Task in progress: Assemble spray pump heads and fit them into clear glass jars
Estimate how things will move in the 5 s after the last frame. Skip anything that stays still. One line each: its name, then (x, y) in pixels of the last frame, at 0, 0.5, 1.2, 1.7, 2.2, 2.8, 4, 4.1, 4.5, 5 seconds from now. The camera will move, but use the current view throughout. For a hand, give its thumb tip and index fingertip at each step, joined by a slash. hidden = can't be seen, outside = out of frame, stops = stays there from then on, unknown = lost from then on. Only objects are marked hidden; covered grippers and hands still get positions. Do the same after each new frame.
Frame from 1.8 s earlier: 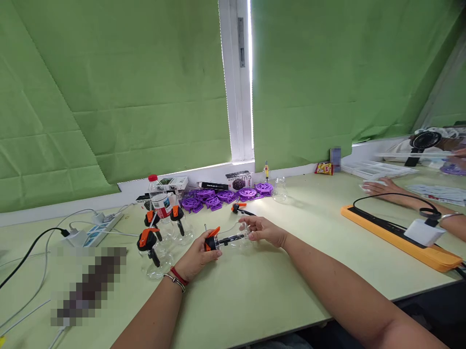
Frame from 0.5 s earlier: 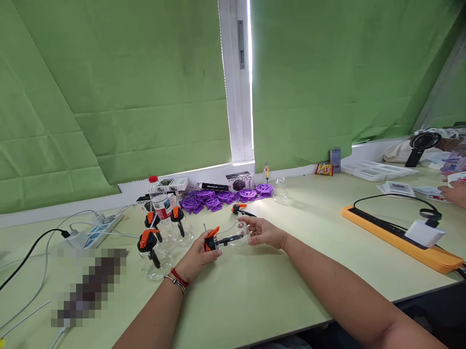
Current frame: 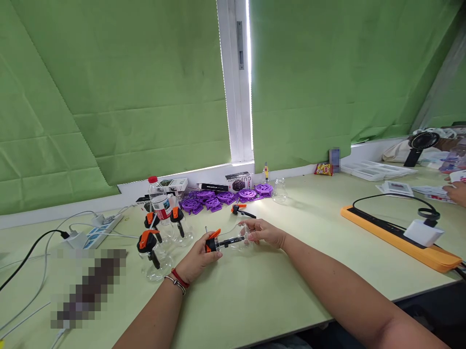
orange and black spray pump head: (214, 244) (214, 242) (215, 245) (215, 246) (212, 236) (213, 228) (201, 204) stops
clear glass jar: (237, 239) (236, 238) (236, 238) (236, 239) (235, 238) (219, 248) (204, 221) stops
orange and black spray pump head: (237, 209) (237, 209) (237, 209) (237, 209) (237, 209) (237, 209) (236, 214) (233, 216) (219, 240) (218, 243)
left hand: (222, 252)/(220, 232) (218, 247)/(219, 230) (216, 238)/(221, 231) (217, 240)/(221, 231) (203, 231)/(204, 221) (226, 245)/(208, 217) (216, 240)/(214, 229) (217, 236)/(212, 225) (222, 236)/(214, 225) (222, 242)/(218, 231)
right hand: (247, 237)/(238, 226) (248, 235)/(239, 224) (248, 235)/(239, 225) (246, 234)/(239, 230) (246, 238)/(238, 226) (229, 258)/(224, 241) (254, 217)/(250, 217) (251, 219)/(247, 219) (240, 242)/(238, 240) (274, 202)/(290, 193)

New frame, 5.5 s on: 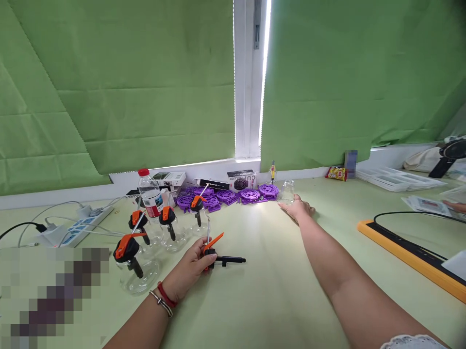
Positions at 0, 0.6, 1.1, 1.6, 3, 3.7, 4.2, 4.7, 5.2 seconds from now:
orange and black spray pump head: (213, 255) (209, 267) (203, 269) (203, 268) (206, 277) (207, 279) stops
clear glass jar: (288, 195) (265, 213) (252, 234) (262, 253) (256, 266) (244, 277) stops
left hand: (217, 255)/(216, 242) (215, 259)/(213, 244) (212, 257)/(210, 249) (209, 254)/(204, 253) (212, 262)/(205, 258) (215, 263)/(208, 260) (214, 260)/(211, 262) (211, 247)/(216, 265) (211, 247)/(214, 262)
right hand: (279, 203)/(294, 196) (265, 223)/(268, 202) (260, 234)/(260, 213) (265, 227)/(263, 224) (262, 242)/(257, 234) (251, 251)/(247, 241) (251, 251)/(246, 242) (248, 256)/(245, 240) (248, 269)/(245, 242)

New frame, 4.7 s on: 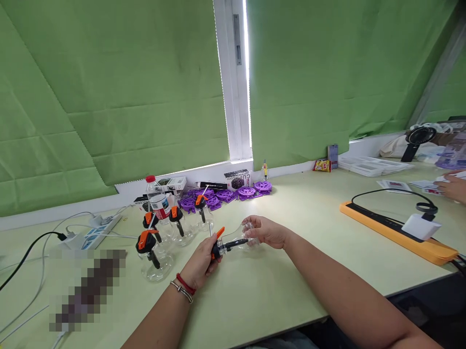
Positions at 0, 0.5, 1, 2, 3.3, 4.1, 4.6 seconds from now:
left hand: (217, 232)/(222, 247) (217, 233)/(220, 245) (217, 234)/(219, 248) (214, 233)/(216, 243) (210, 232)/(212, 241) stops
right hand: (247, 235)/(244, 225) (248, 245)/(244, 227) (248, 249)/(243, 228) (243, 220)/(241, 228) (247, 240)/(241, 233) (242, 224)/(239, 222) (247, 241)/(241, 230)

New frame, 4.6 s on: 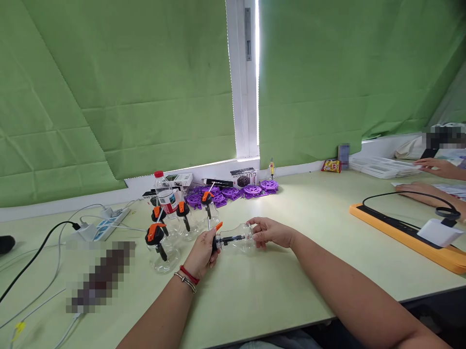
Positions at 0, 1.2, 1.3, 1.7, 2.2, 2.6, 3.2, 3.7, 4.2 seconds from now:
right hand: (254, 239)/(247, 228) (251, 221)/(247, 233) (251, 221)/(248, 235) (252, 217)/(246, 226) (252, 232)/(244, 216) (250, 220)/(249, 238) (250, 229)/(248, 237) (252, 234)/(242, 215) (250, 223)/(241, 217)

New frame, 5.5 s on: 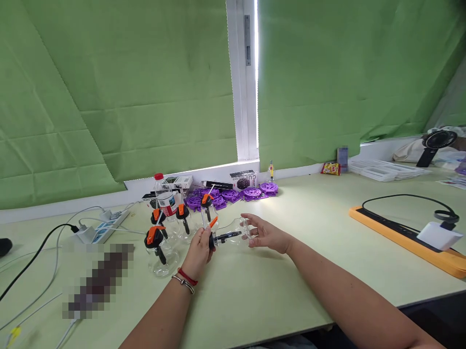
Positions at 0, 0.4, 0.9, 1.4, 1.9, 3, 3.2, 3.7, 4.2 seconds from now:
right hand: (250, 243)/(243, 216) (248, 226)/(245, 236) (248, 234)/(240, 224) (250, 244)/(241, 217) (247, 234)/(239, 224) (247, 226)/(245, 229) (247, 226)/(244, 229) (246, 225)/(244, 231) (245, 229)/(241, 229)

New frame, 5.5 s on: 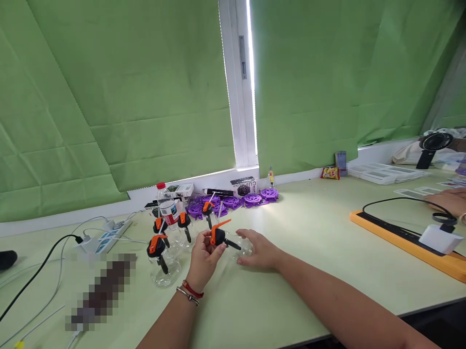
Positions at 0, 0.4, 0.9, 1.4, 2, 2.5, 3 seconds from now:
orange and black spray pump head: (219, 237) (240, 216) (240, 208) (234, 205) stops
clear glass jar: (240, 248) (244, 235) (242, 226) (237, 221) stops
assembled glass spray bottle: (186, 233) (186, 233) (186, 233) (186, 233) (189, 230) (192, 221) (193, 222)
left hand: (223, 243)/(215, 235) (224, 247)/(216, 232) (216, 244)/(208, 236) (217, 245)/(210, 237) (200, 241)/(192, 236) (207, 242)/(201, 234) unknown
right hand: (240, 264)/(236, 234) (244, 242)/(244, 225) (250, 235)/(249, 226) (248, 243)/(243, 233) (247, 243)/(243, 236) stops

